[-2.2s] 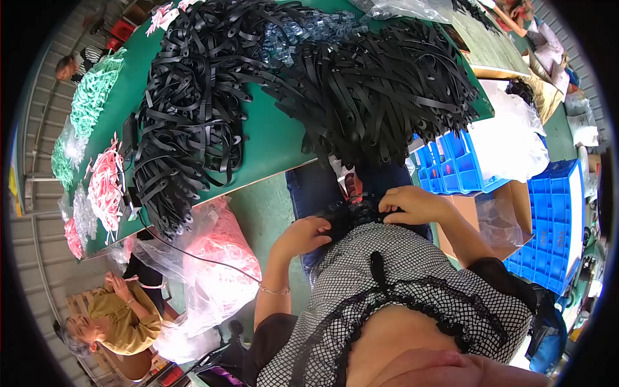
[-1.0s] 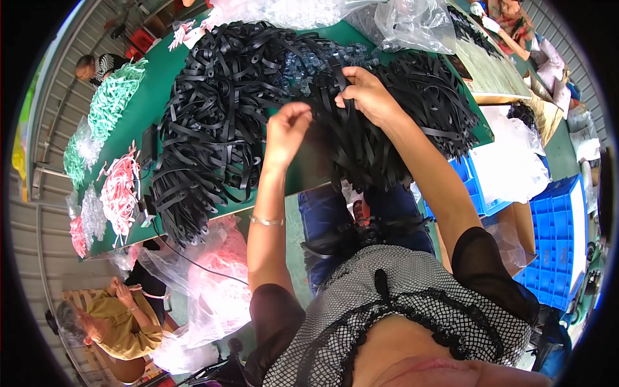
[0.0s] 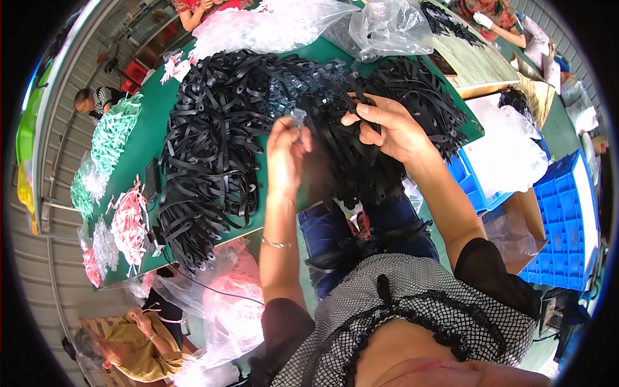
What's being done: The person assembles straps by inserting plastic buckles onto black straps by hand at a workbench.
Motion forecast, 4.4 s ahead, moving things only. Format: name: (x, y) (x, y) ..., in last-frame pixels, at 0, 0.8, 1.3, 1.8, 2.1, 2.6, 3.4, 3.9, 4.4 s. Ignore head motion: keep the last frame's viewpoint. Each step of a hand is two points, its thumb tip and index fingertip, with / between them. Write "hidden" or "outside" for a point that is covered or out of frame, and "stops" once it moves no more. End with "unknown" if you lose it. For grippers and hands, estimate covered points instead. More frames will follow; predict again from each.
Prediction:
black rubber strap: (368, 114) (380, 220) (375, 229) (372, 232) (375, 232) (378, 229) (389, 204) (367, 201) (370, 206)
clear plastic buckle: (298, 117) (337, 196) (333, 202) (331, 207) (331, 210) (341, 209) (348, 211) (346, 221) hidden
left hand: (295, 129)/(300, 122) (317, 189)/(339, 204) (318, 195)/(334, 207) (325, 201)/(335, 213) (323, 202)/(333, 215) (330, 201)/(345, 211) (340, 210)/(343, 211) (334, 209)/(343, 208) (348, 226)/(348, 224)
right hand: (365, 105)/(351, 101) (369, 207)/(368, 194) (371, 216)/(367, 206) (361, 216)/(362, 204) (365, 215)/(364, 207) (366, 211)/(367, 204) (368, 208)/(366, 208) (357, 222)/(354, 211) (356, 229)/(354, 212)

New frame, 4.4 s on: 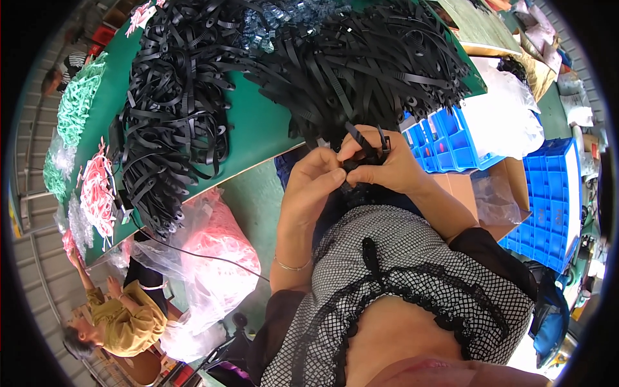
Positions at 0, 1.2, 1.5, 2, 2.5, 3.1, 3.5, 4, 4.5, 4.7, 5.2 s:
black rubber strap: (366, 150) (355, 156) (372, 162) (367, 163) (365, 151) (360, 150) (361, 153) (361, 151) (341, 146) (339, 140) (338, 149)
left hand: (339, 174)/(338, 170) (353, 177)/(347, 177) (349, 182)/(352, 185) (332, 176)/(345, 189) (324, 171)/(341, 170) (332, 178)/(338, 164) (325, 173)/(331, 161) (324, 168)/(331, 163) (294, 148)/(301, 140) (279, 151)/(296, 146) (319, 150)/(318, 145)
right hand: (349, 177)/(346, 156) (348, 167)/(353, 170) (359, 174)/(365, 184) (354, 183)/(355, 171) (363, 172)/(360, 152) (352, 170)/(344, 148) (351, 174)/(344, 153) (350, 175)/(347, 156) (344, 159)/(334, 145) (348, 150)/(337, 143) (343, 159)/(335, 153)

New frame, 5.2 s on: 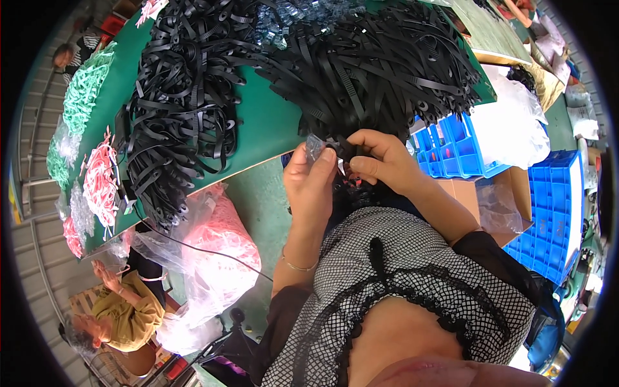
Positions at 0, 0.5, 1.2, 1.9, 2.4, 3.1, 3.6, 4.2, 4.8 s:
black rubber strap: (348, 150) (369, 156) (356, 189) (353, 178) (367, 155) (360, 156) (364, 159) (371, 162) (372, 169)
clear plastic buckle: (315, 148) (322, 153) (328, 166) (335, 166) (344, 172) (337, 162) hidden hidden (351, 182)
left hand: (330, 150)/(329, 145) (301, 150)/(329, 170) (309, 156)/(329, 181) (315, 158)/(339, 179) (341, 171)/(341, 169) (328, 163)/(331, 161) (346, 173)/(342, 171) (361, 179)/(348, 158) (342, 181)/(354, 182)
right hand: (353, 160)/(345, 153) (358, 162)/(363, 147) (362, 181)/(361, 169) (357, 171)/(356, 160) (362, 156)/(361, 159) (351, 173)/(346, 159) (352, 184)/(349, 164) (357, 171)/(361, 174) (373, 160)/(389, 173)

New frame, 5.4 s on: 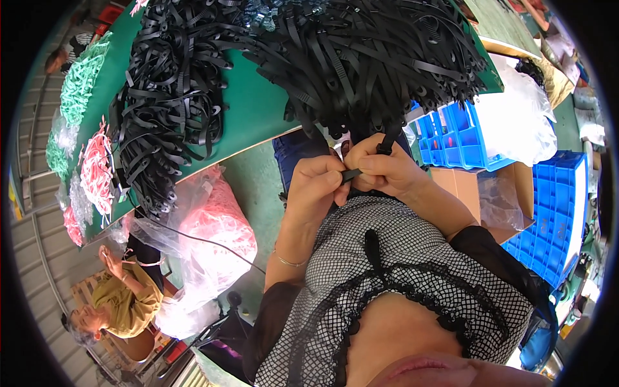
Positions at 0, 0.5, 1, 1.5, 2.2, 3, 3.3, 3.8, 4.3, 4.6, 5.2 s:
black rubber strap: (368, 163) (353, 159) (356, 150) (360, 150) (384, 183) hidden hidden hidden hidden hidden hidden
clear plastic buckle: (334, 174) (332, 177) (335, 167) (334, 166) (368, 192) hidden hidden hidden hidden hidden hidden
black rubber strap: hidden hidden hidden hidden hidden (343, 94) (332, 79) (376, 60) (383, 94) (378, 101) (366, 125)
clear plastic buckle: hidden hidden hidden hidden hidden hidden hidden (258, 22) (244, 23) (290, 85) (319, 121)
left hand: (334, 173)/(344, 182) (320, 150)/(346, 162) (326, 168)/(342, 160) (326, 171)/(333, 166) (308, 215)/(310, 207) (274, 90)/(280, 78) (297, 92)/(310, 77) (261, 20)/(249, 15) (250, 24)/(245, 23) (293, 77)/(296, 71) (301, 113)/(318, 115)
right hand: (361, 162)/(370, 177) (347, 179)/(341, 156) (348, 170)/(341, 149) (350, 168)/(343, 149) (405, 182)/(396, 172) (328, 102)/(322, 108) (324, 68)/(312, 70) (378, 54)/(366, 51) (385, 77)/(370, 71) (370, 92)/(356, 89) (349, 130)/(342, 117)

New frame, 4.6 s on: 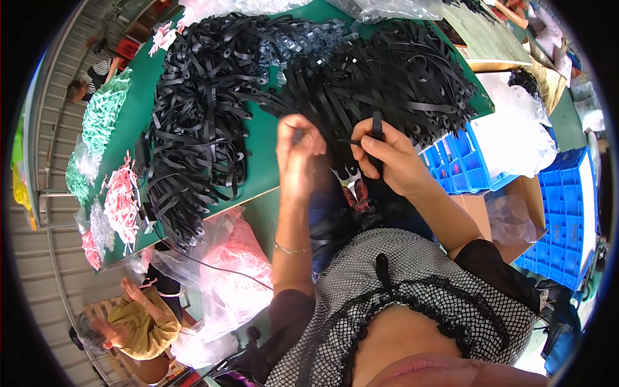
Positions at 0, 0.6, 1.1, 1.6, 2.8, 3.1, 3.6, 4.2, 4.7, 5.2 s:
black rubber strap: (374, 145) (367, 167) (362, 169) (358, 173) (367, 186) (374, 198) (367, 197) (363, 179) (351, 187) (351, 177)
clear plastic buckle: (301, 137) (326, 167) (336, 173) (345, 186) hidden hidden hidden (337, 189) hidden hidden
clear plastic buckle: hidden hidden hidden hidden hidden hidden hidden hidden (308, 173) (333, 186)
left hand: (303, 131)/(305, 124) (311, 161)/(326, 162) (323, 168)/(332, 168) (342, 183)/(347, 175) (351, 199)/(345, 199) (343, 214)/(347, 218) (341, 193)/(354, 199) (328, 191)/(340, 186) (318, 191)/(323, 181) (318, 183)/(335, 191)
right hand: (366, 139)/(356, 136) (352, 172)/(346, 161) (350, 176)/(346, 164) (363, 168)/(357, 172) (351, 188)/(358, 196) (360, 205)/(367, 215) (350, 209)/(349, 194) (350, 196)/(346, 178) (351, 184)/(345, 170) (354, 176)/(354, 176)

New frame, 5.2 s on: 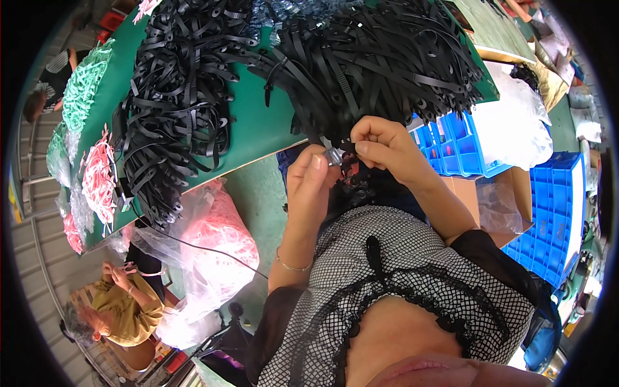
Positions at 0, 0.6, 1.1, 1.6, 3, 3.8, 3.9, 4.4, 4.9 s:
black rubber strap: (352, 148) (349, 162) (352, 155) (352, 159) (348, 178) (361, 161) (359, 160) (390, 159) (359, 192)
clear plastic buckle: (333, 157) (338, 159) (338, 157) (337, 165) hidden hidden hidden (358, 171) hidden
left hand: (316, 152)/(334, 163) (316, 154)/(335, 174) (331, 159)/(330, 155) (328, 159)/(335, 155) (346, 180)/(343, 181) (336, 164)/(347, 172) (337, 167)/(350, 174) (326, 191)/(330, 180) (305, 224)/(302, 215)
right hand: (356, 147)/(356, 147) (347, 154)/(344, 161) (352, 157)/(353, 155) (345, 170)/(343, 156) (348, 174)/(360, 183) (352, 179)/(348, 158) (354, 176)/(350, 156) (389, 170)/(385, 152) (386, 115)/(386, 102)

